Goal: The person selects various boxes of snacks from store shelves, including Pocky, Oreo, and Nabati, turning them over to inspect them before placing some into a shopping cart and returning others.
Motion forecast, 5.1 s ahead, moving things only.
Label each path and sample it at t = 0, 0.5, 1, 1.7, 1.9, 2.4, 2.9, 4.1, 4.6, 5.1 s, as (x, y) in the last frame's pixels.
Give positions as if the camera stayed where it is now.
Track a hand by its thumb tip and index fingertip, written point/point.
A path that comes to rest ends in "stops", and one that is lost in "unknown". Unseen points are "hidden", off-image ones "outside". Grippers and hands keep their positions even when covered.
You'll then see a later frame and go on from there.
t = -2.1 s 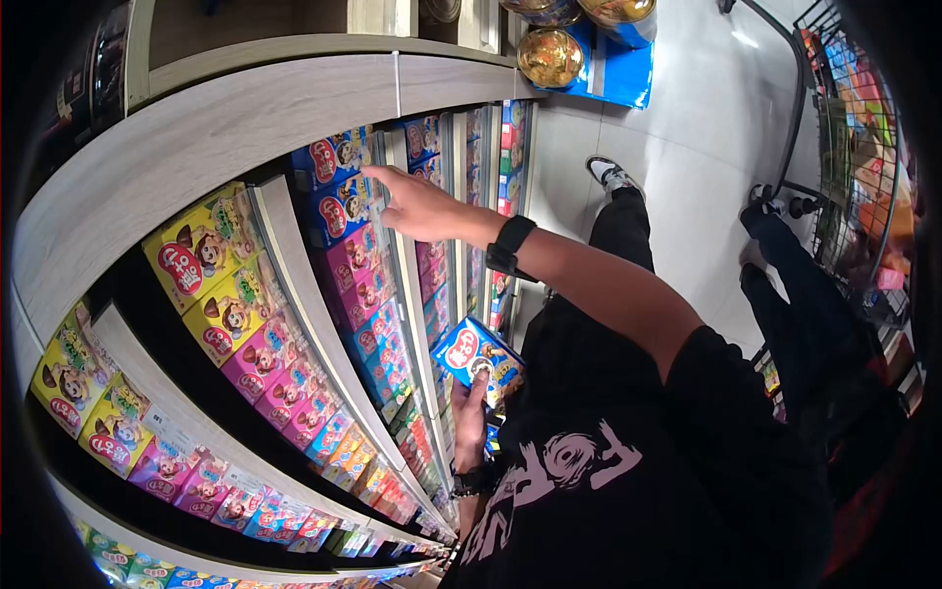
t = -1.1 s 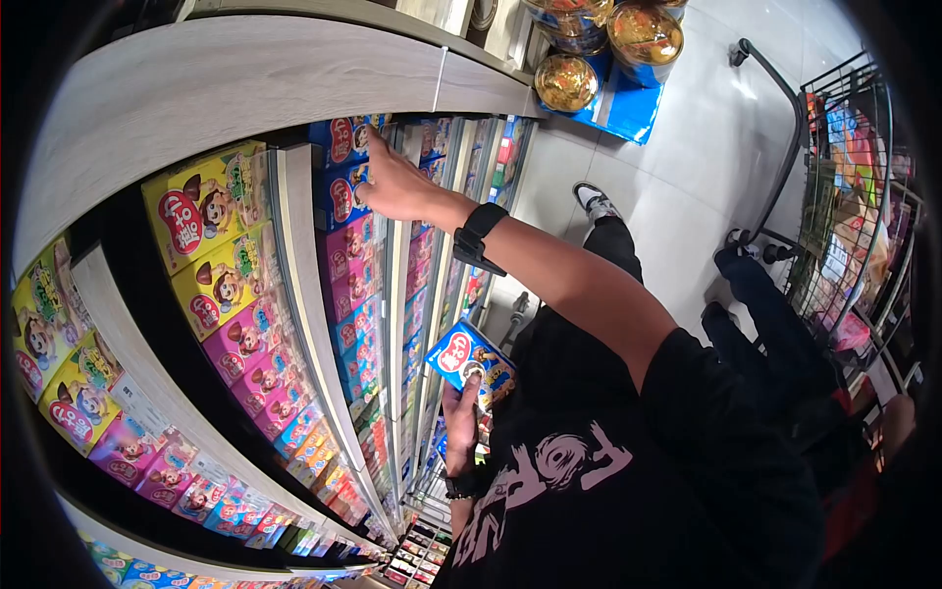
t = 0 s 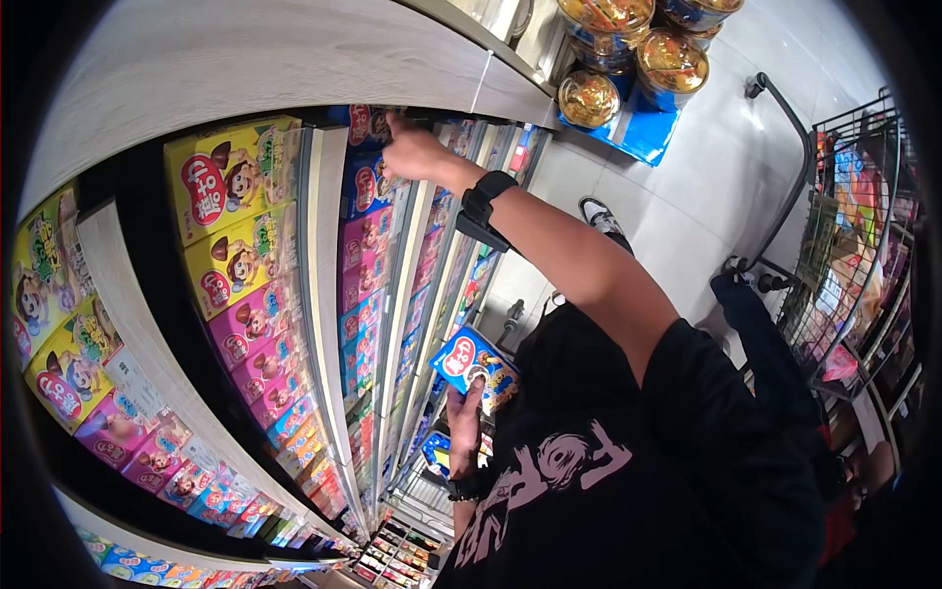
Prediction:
blue cartoon snack box: (475, 370) (474, 353) (460, 277) (352, 222) (357, 210) (354, 200) (361, 173) (378, 147) hidden hidden
left hand: (476, 381)/(472, 368) (482, 370)/(466, 348) (452, 296)/(436, 265) (457, 351)/(448, 331) (467, 363)/(457, 346) (475, 367)/(465, 349) (479, 363)/(468, 347) (492, 377)/(484, 362) (499, 390)/(490, 375) (506, 385)/(496, 373)
right hand: (388, 157)/(395, 115) (426, 192)/(409, 159) (465, 269)/(451, 225) (391, 201)/(339, 207) (387, 187)/(341, 192) (376, 176)/(332, 184) (372, 159)/(339, 151) (381, 140)/(354, 132) (413, 190)/(349, 186) (510, 193)/(463, 176)

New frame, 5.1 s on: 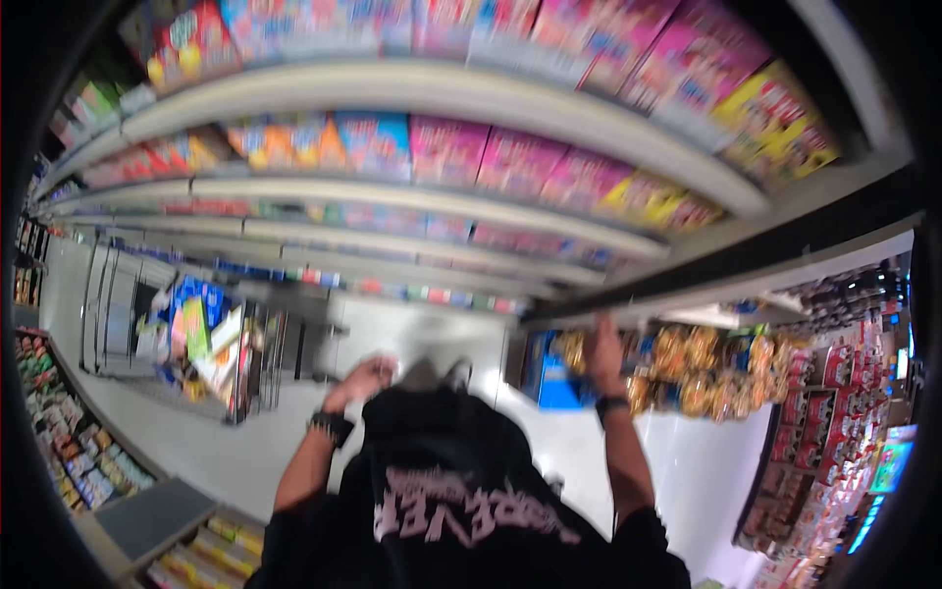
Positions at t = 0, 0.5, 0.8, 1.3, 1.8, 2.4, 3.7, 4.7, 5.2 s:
metal shopping cart: (180, 336) (180, 336) (166, 335) (164, 335) (166, 331) (152, 328) (182, 348) stops
green Pocky box: (193, 327) (193, 327) (193, 327) (193, 327) (193, 327) (193, 327) (216, 339) stops
left hand: (387, 378)/(394, 363) (350, 375)/(354, 366) (255, 370)/(251, 362) (248, 385)/(246, 374) (249, 388)/(246, 379) (236, 393)/(236, 384) (216, 362)/(216, 358) (167, 299)/(161, 301) (172, 290)/(171, 290)
right hand: (590, 342)/(597, 312) (559, 340)/(552, 328) (503, 355)/(494, 341) (409, 381)/(402, 362) (390, 383)/(384, 365) (399, 385)/(390, 371) (373, 398)/(377, 387) (386, 422)/(389, 414) (392, 437)/(395, 428)

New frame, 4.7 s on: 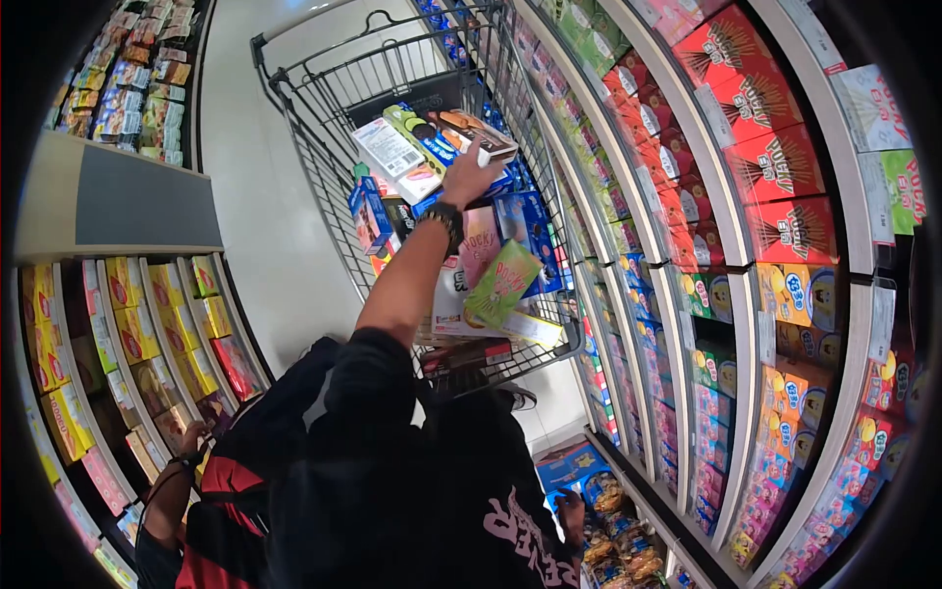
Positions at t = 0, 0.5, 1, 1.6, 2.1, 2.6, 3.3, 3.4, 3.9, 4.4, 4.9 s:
metal shopping cart: (427, 206) (427, 206) (427, 206) (427, 206) (427, 206) (427, 206) (427, 206) (427, 206) (427, 206) (397, 117) (409, 117)
green Pocky box: (500, 286) (500, 286) (500, 286) (509, 286) (537, 324) (535, 333) (573, 341) (552, 310) (493, 123) stops
brown and white biscuit box: (475, 135) (480, 133) (468, 112) (496, 30) stops
left hand: (502, 165)/(476, 139) (506, 152)/(489, 135) (443, 98)/(433, 89) (495, 315)/(507, 256) (508, 356)/(517, 300) (508, 363)/(515, 304) (512, 355)/(509, 299) (496, 328)/(479, 278) (463, 327)/(445, 292) (405, 324)/(412, 315) (400, 321)/(403, 303)
right hand: (557, 498)/(558, 489) (548, 508)/(550, 499) (549, 505)/(549, 497) (548, 494)/(550, 485) (546, 498)/(546, 490) (548, 491)/(549, 483) (542, 490)/(543, 480) (541, 490)/(541, 482) (591, 454)/(589, 446) (603, 431)/(600, 424) (599, 413)/(600, 405)

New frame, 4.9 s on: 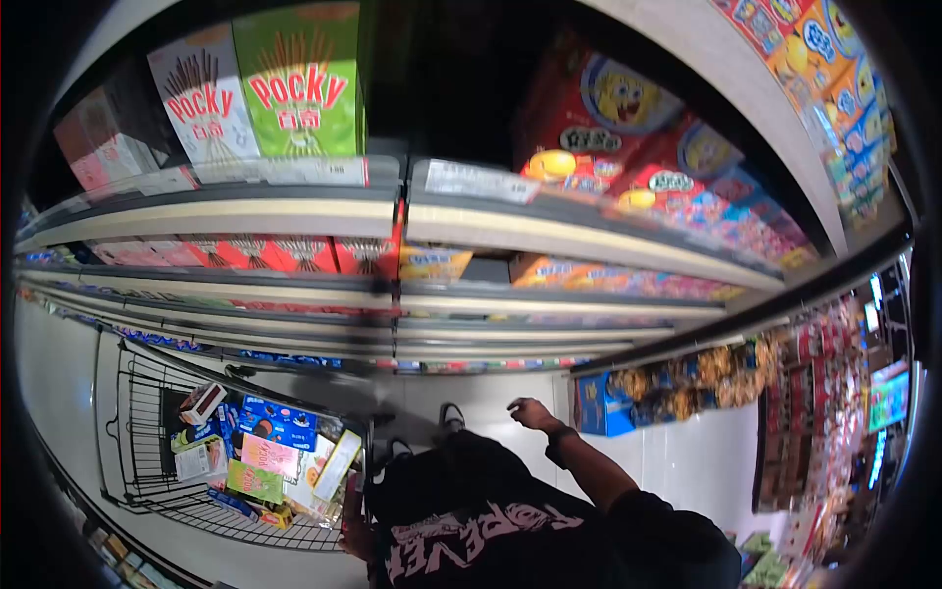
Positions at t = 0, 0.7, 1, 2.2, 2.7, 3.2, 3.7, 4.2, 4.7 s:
metal shopping cart: (235, 449) (221, 443) (207, 442) (211, 428) (220, 415) (216, 415) (202, 441) (201, 444) (189, 442)
left hand: (370, 530)/(360, 522) (321, 511)/(314, 507) (300, 498)/(291, 496) (298, 494)/(274, 485) (300, 487)/(275, 483) (301, 488)/(279, 485) (302, 495)/(276, 486) (302, 496)/(278, 487) (289, 489)/(268, 486)
right hand: (511, 415)/(508, 408) (522, 460)/(521, 457) (519, 471)/(517, 466) (518, 492)/(514, 487) (514, 487)/(510, 484) stops

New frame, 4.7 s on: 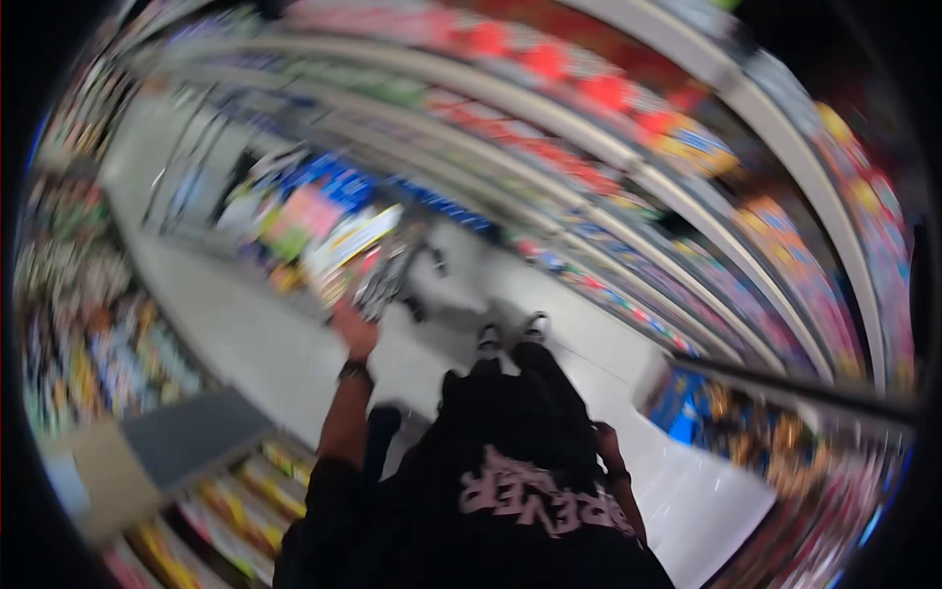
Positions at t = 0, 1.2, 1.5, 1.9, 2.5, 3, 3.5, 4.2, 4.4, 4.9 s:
metal shopping cart: (287, 214) (262, 190) stops
pink Pocky box: (312, 211) (312, 211) (320, 214) (334, 230) (423, 187) outside hidden outside outside outside
left hand: (366, 313)/(346, 299) (339, 257)/(316, 241) (317, 222)/(287, 197) (325, 226)/(309, 213) (409, 157)/(413, 124) outside unknown
right hand: (587, 428)/(586, 423) (583, 354)/(580, 346) (562, 365)/(558, 355) (561, 363)/(560, 356) (444, 212)/(439, 188) (476, 166)/(474, 157) (507, 241)/(519, 230) (527, 267)/(537, 260) stops

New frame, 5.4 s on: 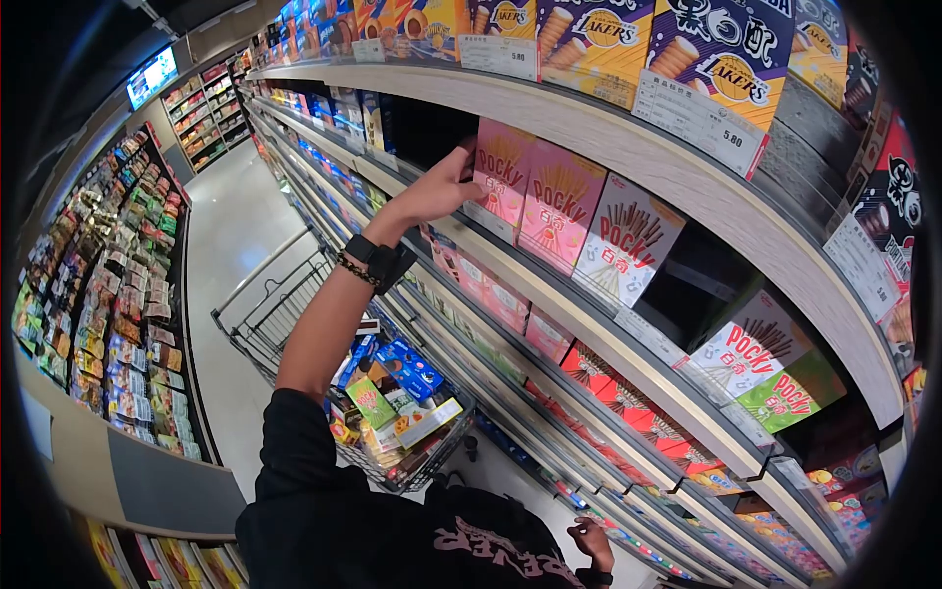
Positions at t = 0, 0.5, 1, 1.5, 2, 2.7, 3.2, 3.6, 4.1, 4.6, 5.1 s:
metal shopping cart: (361, 383) (361, 383) (361, 383) (361, 383) (324, 342) (336, 339) (328, 347) (347, 327) stops
green Pocky box: (369, 402) (369, 402) (369, 402) (369, 402) (369, 402) (369, 402) (369, 402) (327, 373) (373, 401) (460, 444) (618, 496)
pink Pocky box: (500, 175) (490, 156) (525, 180) stops
left hand: (487, 189)/(493, 142) (463, 182)/(454, 153) (436, 168)/(435, 141) (375, 258)/(370, 209) (383, 467)/(379, 454) (355, 465)/(363, 455) (355, 465)/(353, 441) (333, 387)/(328, 383) (387, 319)/(385, 308) (411, 355)/(411, 340) (558, 481)/(582, 460)
right hand: (568, 530)/(577, 521) (560, 532)/(566, 525) (576, 528)/(576, 522) (567, 535)/(565, 532) (560, 513)/(555, 513) (542, 518)/(538, 513) (553, 551)/(548, 552) (550, 535)/(548, 536) (488, 531)/(484, 532) (512, 515)/(521, 509) (608, 518)/(634, 498)

